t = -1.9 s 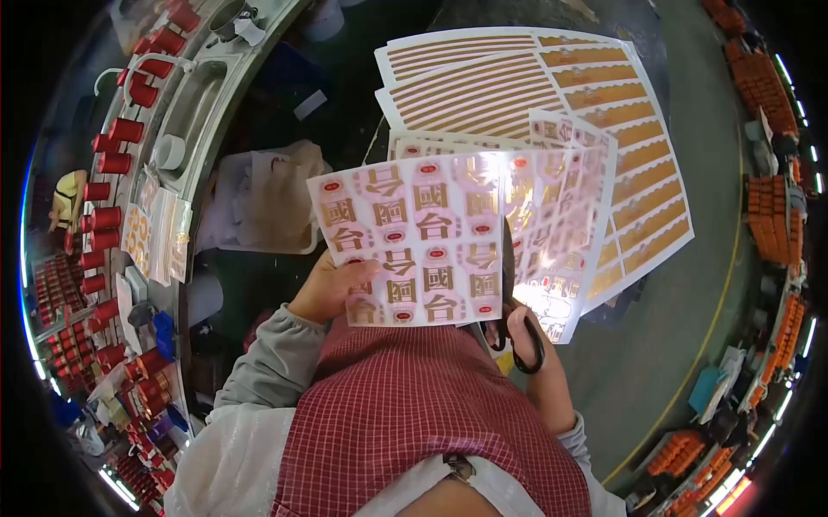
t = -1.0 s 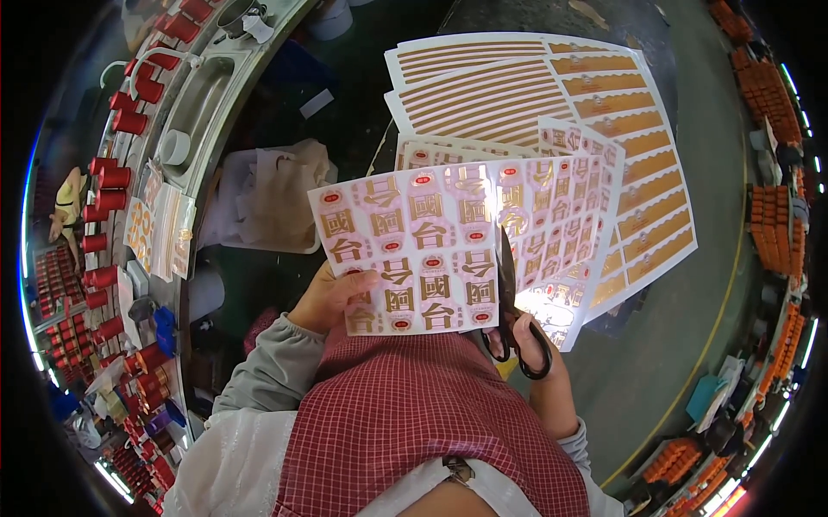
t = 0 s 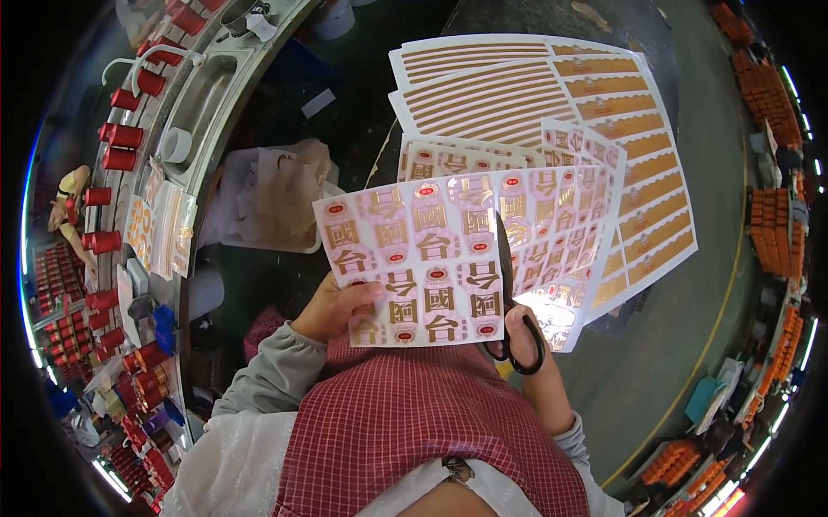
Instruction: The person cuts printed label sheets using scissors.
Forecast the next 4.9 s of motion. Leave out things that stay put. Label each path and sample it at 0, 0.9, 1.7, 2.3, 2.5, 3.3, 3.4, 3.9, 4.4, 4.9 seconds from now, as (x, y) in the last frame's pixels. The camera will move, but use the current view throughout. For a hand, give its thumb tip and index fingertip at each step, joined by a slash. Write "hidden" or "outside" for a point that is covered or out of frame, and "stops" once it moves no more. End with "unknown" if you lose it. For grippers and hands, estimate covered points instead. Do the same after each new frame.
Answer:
black scissors: (507, 300) (511, 280) (509, 264) (612, 279) (603, 275) (636, 291) (641, 289) (633, 271) stops
wide pink and gold label sheet: (424, 261) (427, 272) (424, 285) (552, 287) (539, 282) (468, 238) (447, 225) (465, 238) (465, 238) hidden
narrow pink and gold label strip: (582, 147) (582, 147) (582, 147) (582, 147) (582, 147) (582, 147) (582, 147) (582, 147) (621, 314) (554, 242)
left hand: (378, 288)/(385, 270) (384, 299)/(392, 285) (386, 309)/(392, 299) (508, 305)/(513, 304) (471, 294)/(470, 273) (412, 217)/(419, 196) (388, 202)/(390, 182) (481, 313)/(490, 301) (543, 329)/(540, 327) (482, 136)/(484, 83)
right hand: (519, 311)/(477, 314) (514, 293)/(474, 283) (506, 267)/(473, 266) (593, 284)/(590, 271) (590, 275)/(601, 275) (614, 285)/(625, 286) (620, 287)/(632, 287) (587, 328)/(598, 326) (586, 344)/(587, 336) (650, 344)/(649, 335)

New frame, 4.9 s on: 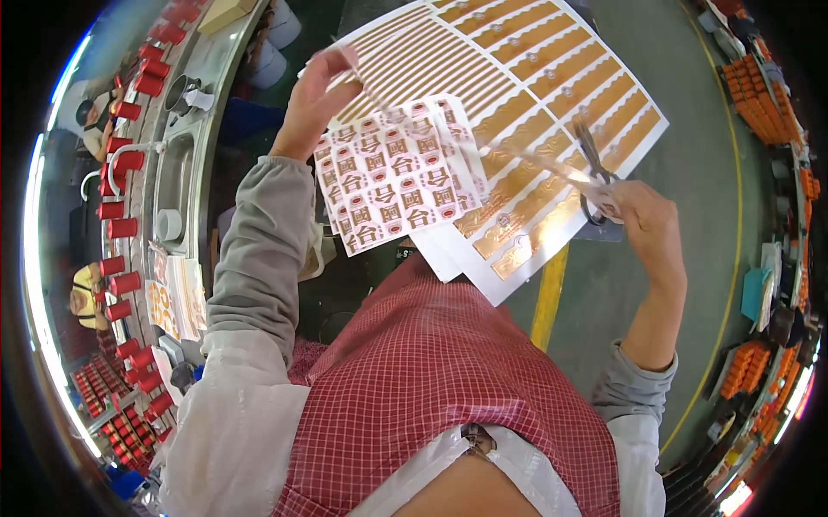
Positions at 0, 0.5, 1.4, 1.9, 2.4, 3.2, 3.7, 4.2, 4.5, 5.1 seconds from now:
black scissors: (595, 168) (595, 168) (595, 168) (595, 168) (595, 168) (600, 170) (622, 172) (466, 262) (426, 266) (428, 254)
narrow pink and gold label strip: (479, 145) (442, 177) (441, 147) (442, 187) (442, 190) (406, 199) (402, 208) (369, 181) (370, 191) (377, 206)
left hand: (360, 85)/(352, 52) (316, 191)/(317, 165) (327, 192)/(327, 181) (336, 188)/(341, 175) (332, 202)/(340, 190) (303, 209)/(308, 198) (309, 220)/(313, 204) (271, 218)/(273, 202) (274, 223)/(276, 211) (283, 237)/(285, 225)
right hand: (626, 198)/(619, 189) (575, 155)/(568, 145) (562, 163)/(562, 155) (549, 161)/(546, 148) (556, 165)/(557, 150) (597, 187)/(605, 176) (616, 182)/(623, 179) (478, 271)/(467, 280) (431, 272)/(427, 289) (436, 253)/(429, 279)

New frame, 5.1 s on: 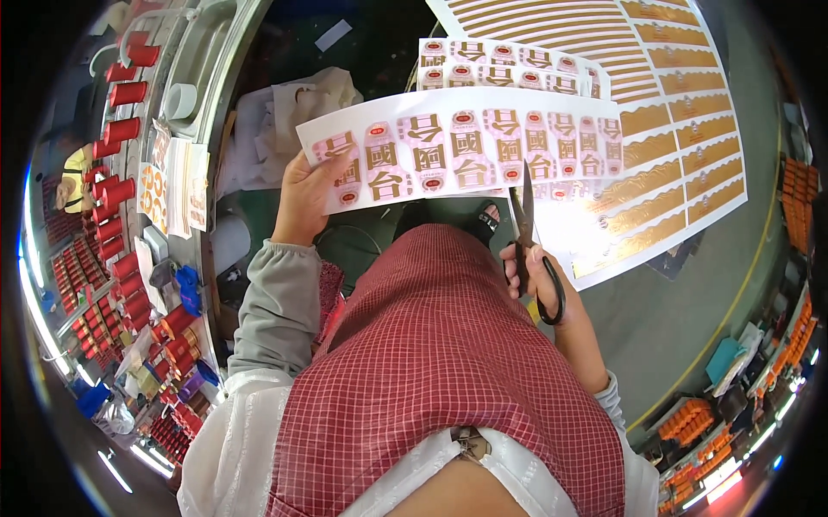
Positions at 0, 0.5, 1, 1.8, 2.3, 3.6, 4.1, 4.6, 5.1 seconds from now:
black scissors: (525, 238) (533, 241) (534, 235) (537, 231) (535, 228) (532, 213) (532, 211) (536, 204) (542, 197)
narrow pink and gold label strip: (463, 146) (461, 147) (466, 152) (462, 155) (460, 154) (451, 161) (446, 176) (430, 181) (420, 174)
left hand: (344, 155)/(348, 139) (345, 159)/(349, 143) (345, 164)/(350, 148) (340, 174)/(344, 156) (338, 181)/(343, 163) (330, 193)/(336, 177) (336, 203)/(343, 188) (338, 199)/(346, 185) (332, 192)/(340, 178)
right hand: (537, 242)/(506, 258) (543, 244)/(513, 261) (542, 238)/(510, 257) (545, 238)/(515, 268) (546, 241)/(518, 269) (551, 226)/(516, 255) (544, 220)/(509, 253) (554, 207)/(515, 240) (565, 201)/(520, 234)

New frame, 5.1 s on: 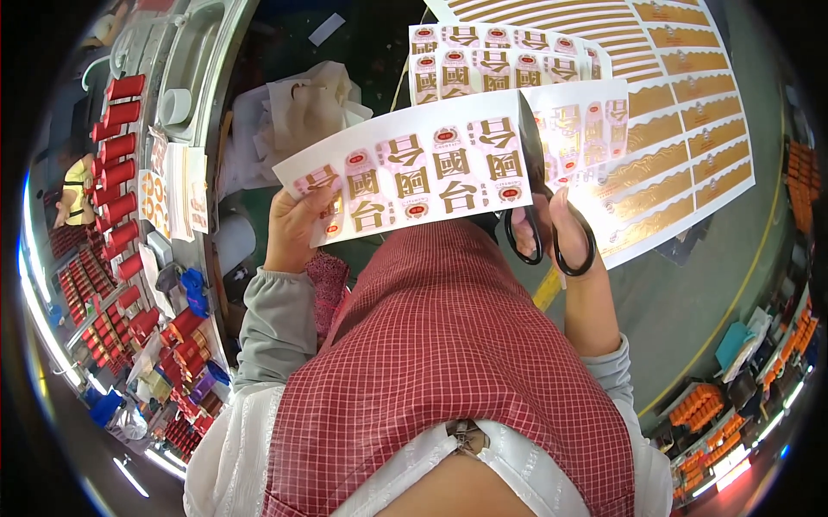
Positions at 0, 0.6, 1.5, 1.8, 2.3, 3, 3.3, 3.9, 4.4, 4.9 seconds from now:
black scissors: (540, 186) (538, 173) (188, 171) (175, 172) (142, 198) (154, 187) (186, 138) (630, 167) (686, 174) (685, 200)
narrow pink and gold label strip: (414, 165) (416, 162) (273, 123) (243, 172) (229, 201) (238, 207) (235, 170) (562, 196) (551, 190) (549, 185)
short pink and gold label strip piece: (585, 133) (585, 133) (585, 133) (585, 133) (585, 133) (585, 133) (585, 133) (585, 133) (585, 133) (618, 150)
left hand: (325, 189)/(332, 174) (335, 167)/(344, 157) (214, 128)/(237, 104) (214, 162)/(222, 146) (206, 183)/(216, 172) (218, 188)/(230, 177) (210, 166)/(221, 155) (498, 173)/(508, 166) (488, 190)/(487, 179) (495, 192)/(490, 180)
right hand: (567, 187)/(521, 223) (564, 164)/(539, 200) (342, 116)/(350, 105) (314, 104)/(337, 121) (251, 127)/(286, 150) (249, 134)/(277, 151) (261, 155)/(272, 150) (619, 189)/(619, 175) (665, 177)/(677, 167) (614, 173)/(625, 139)

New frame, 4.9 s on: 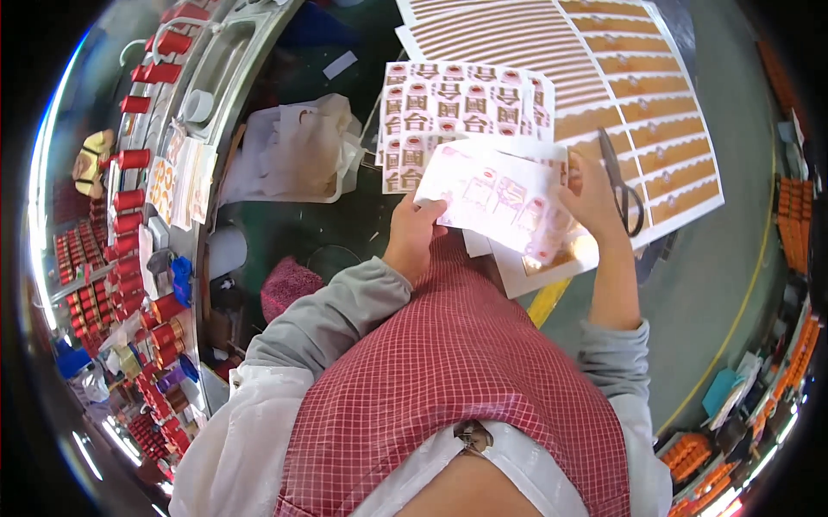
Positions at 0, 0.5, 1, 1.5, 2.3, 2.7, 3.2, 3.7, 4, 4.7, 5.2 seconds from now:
narrow pink and gold label strip: (494, 198) (459, 171) (449, 175) (473, 167) (465, 148) (458, 134) (495, 93) (508, 95) (522, 120) (500, 152) (498, 165)
stack of pink and gold label sheets: (463, 110) (463, 110) (463, 110) (448, 97) (453, 82) (454, 79) (511, 32) (508, 67) (528, 106) (501, 107) (509, 115)
short pink and gold label strip piece: (546, 155) (532, 168) hidden hidden hidden hidden hidden hidden hidden hidden hidden
left hand: (443, 200)/(442, 191) (386, 171)/(368, 154) (380, 164)/(388, 160) (373, 143)/(406, 140) (388, 114)/(387, 123) (405, 109)/(418, 110) (426, 80)/(433, 67) (440, 86)/(444, 68) (457, 111)/(459, 97) (454, 140)/(463, 121) (462, 148)/(466, 131)
right hand: (559, 188)/(571, 158) (554, 166)/(564, 157) (512, 159)/(516, 157) (536, 160)/(539, 146) (538, 143)/(541, 129) (525, 128)/(530, 115) (575, 106)/(577, 90) (581, 120)/(584, 102) (576, 136)/(574, 127) (565, 161)/(586, 132) (544, 164)/(542, 127)

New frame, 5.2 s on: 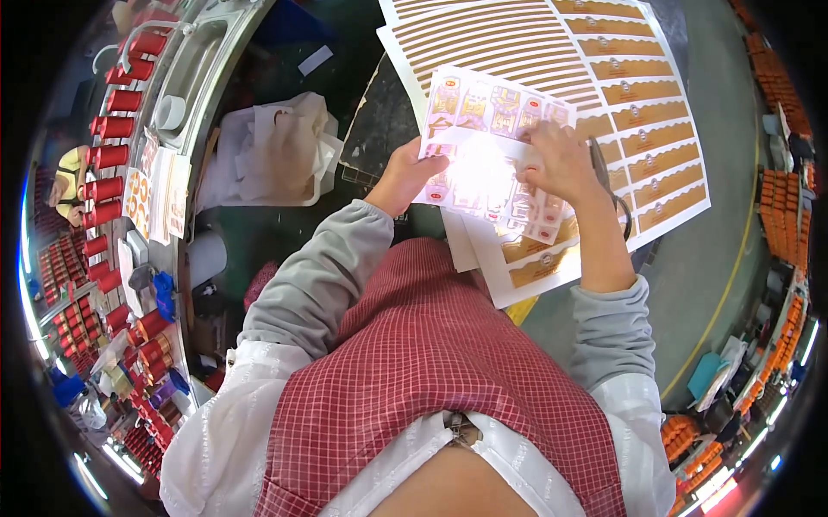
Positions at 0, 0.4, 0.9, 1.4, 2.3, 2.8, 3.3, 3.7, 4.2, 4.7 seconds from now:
black scissors: (604, 184) (604, 184) (604, 184) (604, 184) (604, 184) (604, 184) (604, 184) (604, 184) (604, 184) (623, 172)
narrow pink and gold label strip: (485, 177) (481, 182) (462, 190) (450, 220) (368, 230) (398, 202) (482, 164) (489, 170) (488, 164) (493, 83)
stack of pink and gold label sheets: (498, 123) (494, 125) (498, 128) (491, 146) (485, 144) (506, 147) (496, 113) (496, 113) (495, 116) (501, 24)
left hand: (448, 161)/(453, 141) (447, 150)/(446, 126) (445, 227)/(455, 223) (437, 228)/(434, 207) (350, 244)/(349, 229) (376, 217)/(377, 203) (482, 216)/(484, 189) (433, 201)/(419, 175) (440, 160)/(442, 153) (428, 70)/(441, 58)
right hand: (533, 174)/(532, 136) (528, 170)/(536, 143) (513, 191)/(526, 166) (529, 147)/(531, 132) (520, 101)/(517, 95) (519, 94)/(516, 77) (551, 174)/(554, 152) (555, 165)/(566, 151) (553, 165)/(564, 148) (607, 188)/(626, 173)

